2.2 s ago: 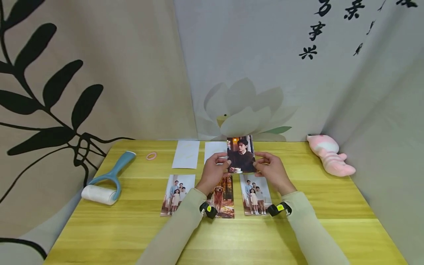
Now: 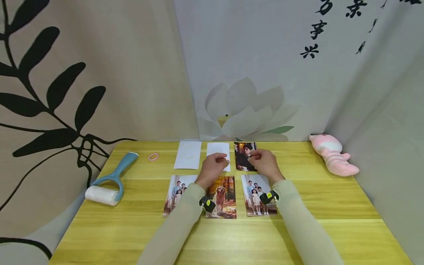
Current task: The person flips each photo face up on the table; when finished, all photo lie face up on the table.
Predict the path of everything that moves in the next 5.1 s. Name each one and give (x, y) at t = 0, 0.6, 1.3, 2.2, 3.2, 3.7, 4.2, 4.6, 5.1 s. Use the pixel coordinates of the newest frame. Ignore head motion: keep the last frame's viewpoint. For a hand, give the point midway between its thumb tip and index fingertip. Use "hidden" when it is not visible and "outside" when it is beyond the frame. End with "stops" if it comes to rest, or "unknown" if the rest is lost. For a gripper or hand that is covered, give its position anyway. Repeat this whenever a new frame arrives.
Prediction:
left hand: (224, 158) (208, 156) (207, 156) (204, 156) (207, 156) (216, 154) (225, 164) (226, 166) (214, 163)
right hand: (246, 156) (222, 155) (217, 162) (217, 161) (216, 160) (217, 153) (219, 157) stops

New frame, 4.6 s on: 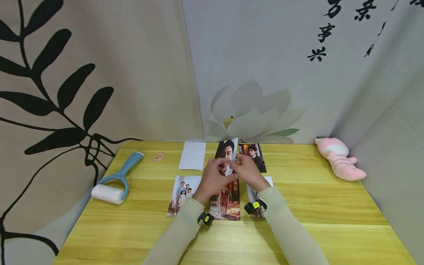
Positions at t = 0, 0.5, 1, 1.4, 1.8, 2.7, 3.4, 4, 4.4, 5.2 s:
left hand: (231, 167) (219, 165) (208, 164) (208, 162) (207, 159) (208, 158) (209, 159) (208, 160) (206, 159) (179, 154)
right hand: (225, 160) (227, 160) (230, 160) (230, 159) (231, 157) (230, 155) (229, 159) (228, 161) (226, 161) (199, 155)

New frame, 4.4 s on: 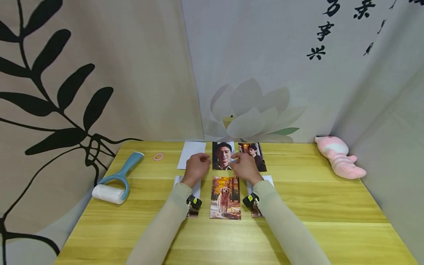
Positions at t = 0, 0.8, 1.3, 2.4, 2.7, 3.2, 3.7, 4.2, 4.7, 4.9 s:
photo of golden retriever in autumn leaves: (191, 154) (191, 154) (191, 154) (190, 153) (191, 153) (189, 149) (191, 147) (202, 147) (209, 150) (209, 150)
left hand: (206, 158) (179, 154) (176, 153) (175, 155) (178, 157) (178, 153) (185, 151) (201, 153) (212, 159) (213, 159)
right hand: (226, 160) (199, 154) (194, 155) (189, 160) (190, 160) (188, 160) (190, 156) (199, 149) (208, 152) (209, 153)

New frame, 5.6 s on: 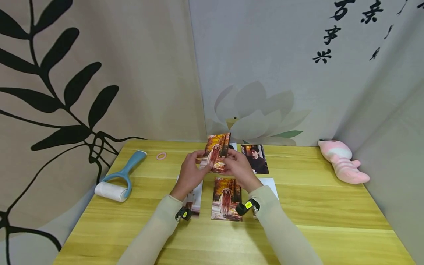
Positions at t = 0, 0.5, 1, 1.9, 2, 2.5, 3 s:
photo of golden retriever in autumn leaves: (215, 153) (217, 155) (210, 151) (199, 145) (198, 147) (197, 152) (196, 156)
left hand: (205, 157) (202, 158) (195, 157) (182, 154) (182, 154) (180, 159) (181, 162)
right hand: (219, 154) (224, 155) (219, 156) (207, 153) (206, 154) (204, 159) (204, 163)

